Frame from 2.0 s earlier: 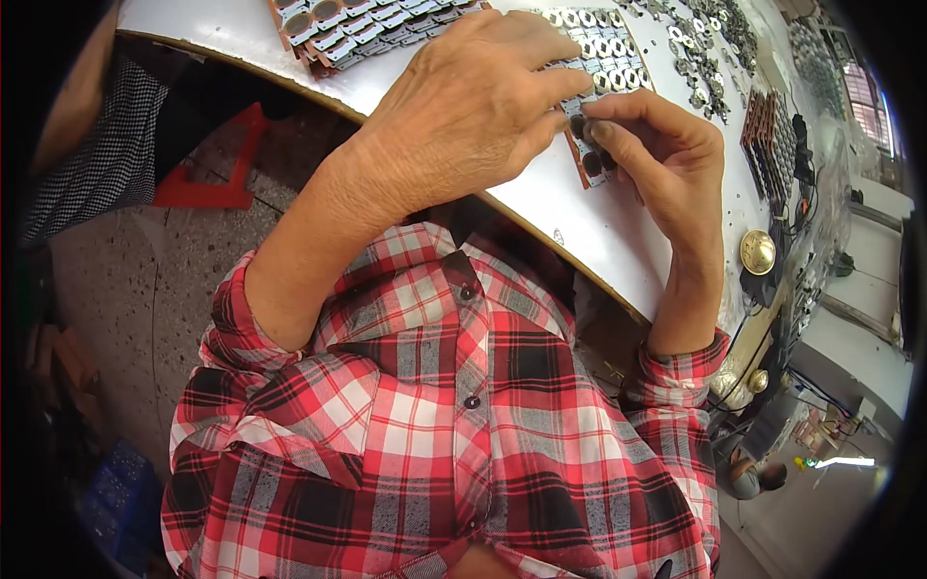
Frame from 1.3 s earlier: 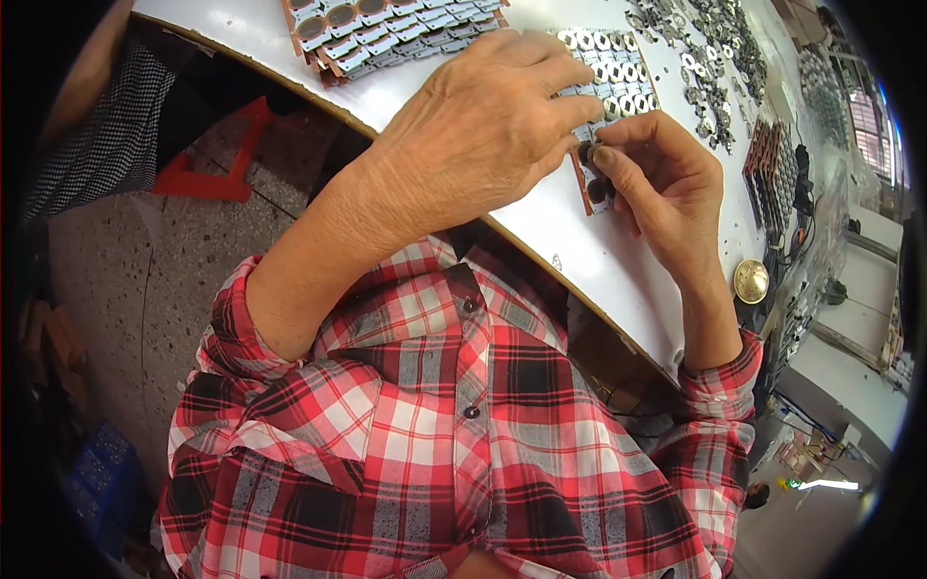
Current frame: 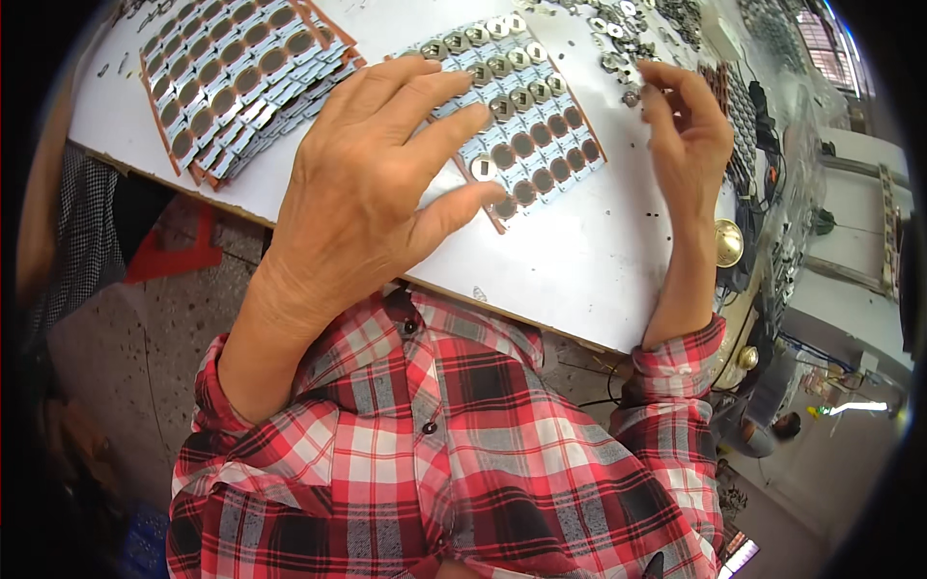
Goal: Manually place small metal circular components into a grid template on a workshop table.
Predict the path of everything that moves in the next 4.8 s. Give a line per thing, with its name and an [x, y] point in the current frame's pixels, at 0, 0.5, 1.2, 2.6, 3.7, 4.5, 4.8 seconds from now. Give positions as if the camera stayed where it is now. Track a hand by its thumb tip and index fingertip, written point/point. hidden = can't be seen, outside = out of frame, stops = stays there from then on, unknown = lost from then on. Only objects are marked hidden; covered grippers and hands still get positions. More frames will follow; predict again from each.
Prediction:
small round metal component: hidden [635, 102] [610, 106] [555, 147] [502, 155] stops
left hand: [464, 184]/[480, 116] [453, 181]/[479, 112] [456, 179]/[476, 110] [485, 144]/[492, 104] [495, 197]/[484, 98] [516, 175]/[524, 82] [505, 165]/[499, 109]
right hand: [649, 91]/[642, 62] [642, 109]/[635, 89] [621, 104]/[606, 85] [571, 150]/[563, 133] [525, 153]/[515, 138] [613, 116]/[604, 95] [613, 114]/[601, 90]

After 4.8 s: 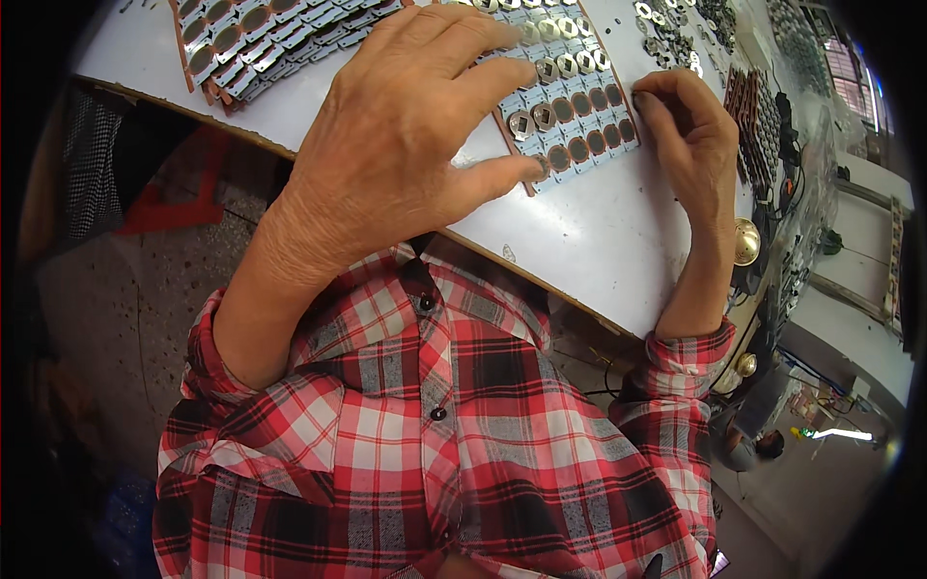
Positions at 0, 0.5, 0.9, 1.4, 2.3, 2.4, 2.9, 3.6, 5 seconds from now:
small round metal component: [636, 94] [630, 79] [589, 100] [570, 109] [563, 114] stops
small round metal component: hidden hidden hidden hidden hidden hidden [661, 97] [588, 112] hidden
left hand: [542, 127]/[553, 62] [552, 143]/[572, 55] [523, 117]/[531, 32] [527, 165]/[536, 62] [505, 176]/[535, 74] [504, 176]/[534, 74] [503, 177]/[535, 74] [505, 181]/[556, 89] [519, 187]/[575, 105]
right hand: [648, 98]/[638, 73] [646, 88]/[638, 70] [605, 94]/[588, 87] [586, 112]/[580, 88] [585, 124]/[571, 93] [646, 101]/[639, 69] [660, 95]/[667, 88] [595, 117]/[589, 102] [672, 89]/[669, 60]

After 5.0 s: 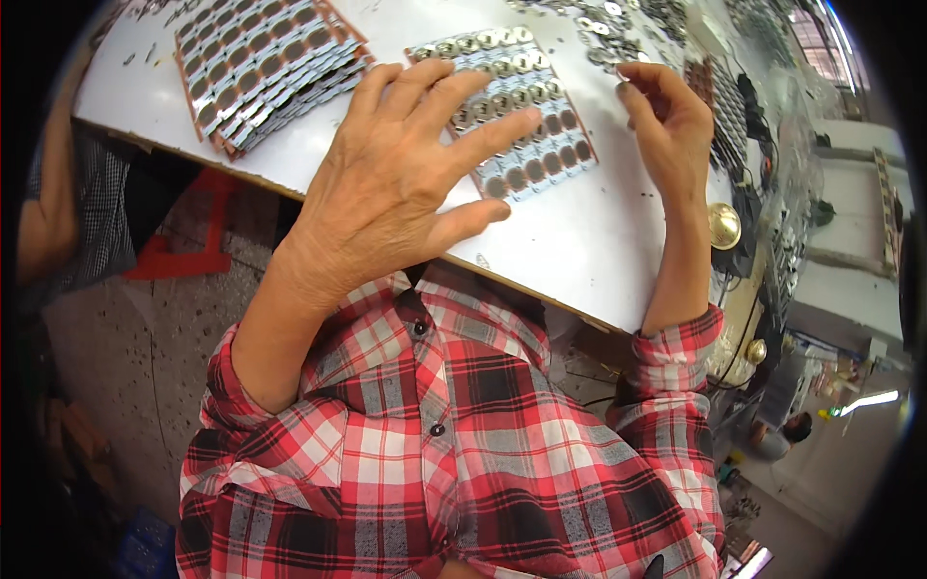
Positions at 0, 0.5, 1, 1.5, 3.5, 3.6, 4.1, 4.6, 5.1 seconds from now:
left hand: [488, 206]/[524, 123] [479, 188]/[507, 90] [466, 185]/[474, 99] [490, 161]/[476, 83] [477, 189]/[469, 100] [466, 198]/[465, 104] [466, 212]/[462, 110] [461, 226]/[457, 119] [465, 219]/[466, 112]
right hand: [624, 93]/[617, 66] [623, 86]/[624, 73] [601, 91]/[606, 82] [615, 74]/[617, 72] [647, 112]/[645, 96] [655, 106]/[657, 96] [615, 141]/[612, 125] [631, 121]/[634, 105] [612, 128]/[618, 110]

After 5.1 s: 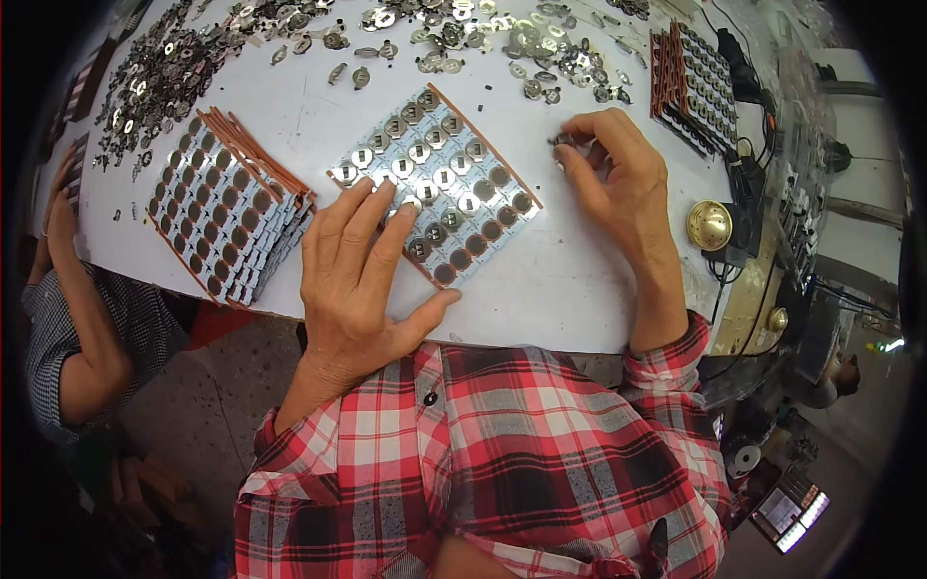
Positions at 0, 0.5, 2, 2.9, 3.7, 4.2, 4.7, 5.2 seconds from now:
small round metal component: [562, 140] [541, 144] [556, 133] [541, 136] [544, 134] [549, 138] stops
left hand: [441, 290]/[409, 210] [528, 154]/[538, 104] [531, 130]/[560, 106] [517, 134]/[534, 102] [522, 131]/[528, 125] [531, 130]/[543, 120] [537, 112]/[551, 119] [533, 118]/[546, 117]
right hand: [571, 151]/[573, 131] [552, 148]/[550, 134] [560, 146]/[567, 132] [548, 145]/[550, 140] [550, 150]/[555, 145] [565, 155]/[565, 151] [570, 160]/[582, 153] [558, 150]/[567, 141]

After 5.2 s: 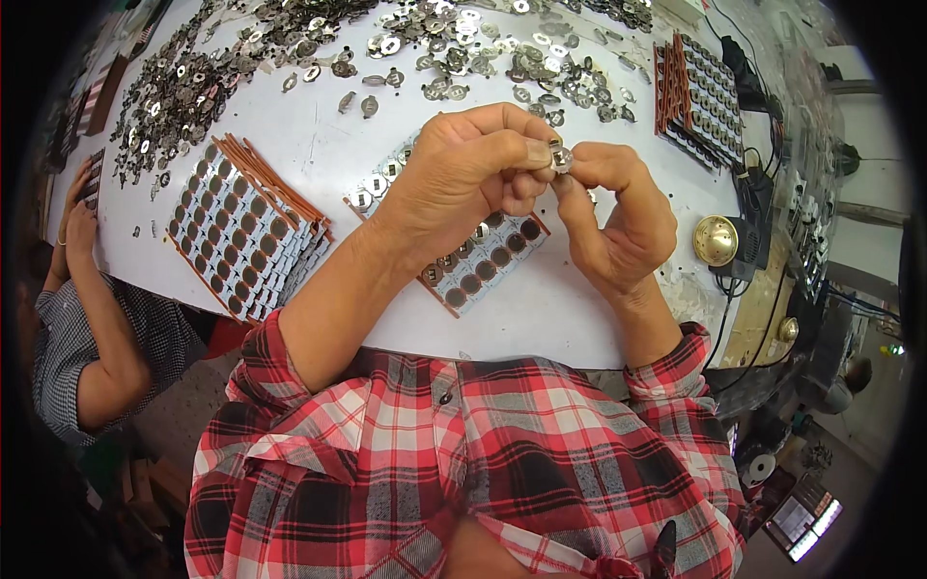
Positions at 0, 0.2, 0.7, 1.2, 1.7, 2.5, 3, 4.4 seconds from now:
left hand: [537, 143]/[550, 141] [543, 145]/[556, 136] [547, 159]/[561, 136] [537, 156]/[550, 155] [534, 149]/[548, 141] [533, 165]/[529, 168] [537, 136]/[546, 140] [501, 99]/[515, 89]
right hand: [563, 173]/[571, 164] [571, 167]/[579, 162] [579, 161]/[576, 170] [564, 177]/[575, 184] [583, 157]/[573, 167] [554, 177]/[564, 173] [571, 160]/[568, 144] [576, 157]/[573, 133]

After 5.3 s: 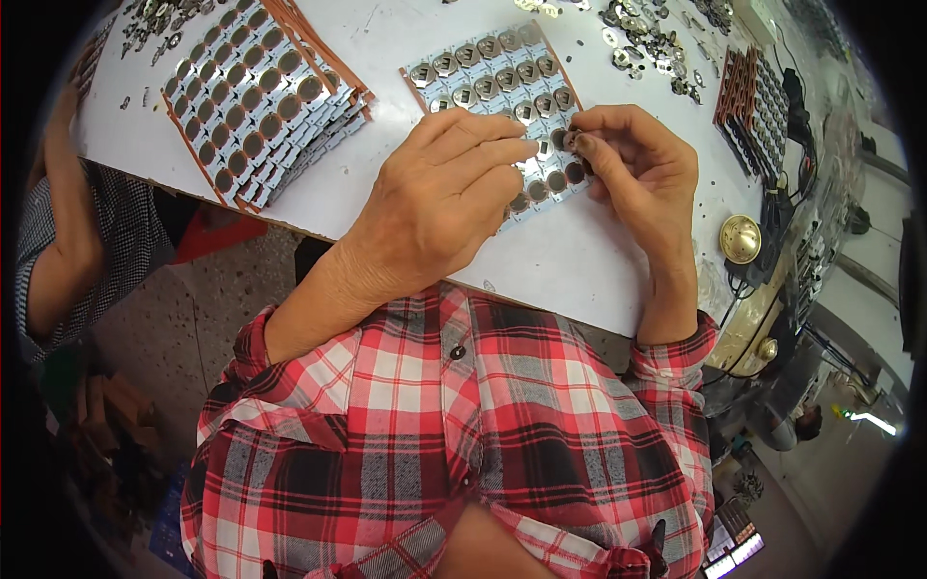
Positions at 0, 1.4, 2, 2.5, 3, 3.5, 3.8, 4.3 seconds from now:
small round metal component: hidden [567, 137] [600, 145] [585, 133] [580, 133] [588, 94] stops
small round metal component: hidden hidden hidden hidden hidden [627, 140] [619, 136] [588, 160]
left hand: [496, 188]/[505, 178] [522, 159]/[531, 120] [524, 190]/[533, 126] [510, 209]/[546, 166] [512, 211]/[547, 163] [514, 189]/[546, 139] [528, 176]/[561, 123] [561, 188]/[579, 164]
right hand: [580, 139]/[573, 122] [589, 143]/[573, 114] [599, 154]/[591, 134] [590, 132]/[587, 120] [594, 140]/[583, 125] [654, 133]/[651, 117] [630, 147]/[626, 128] [600, 172]/[603, 160]

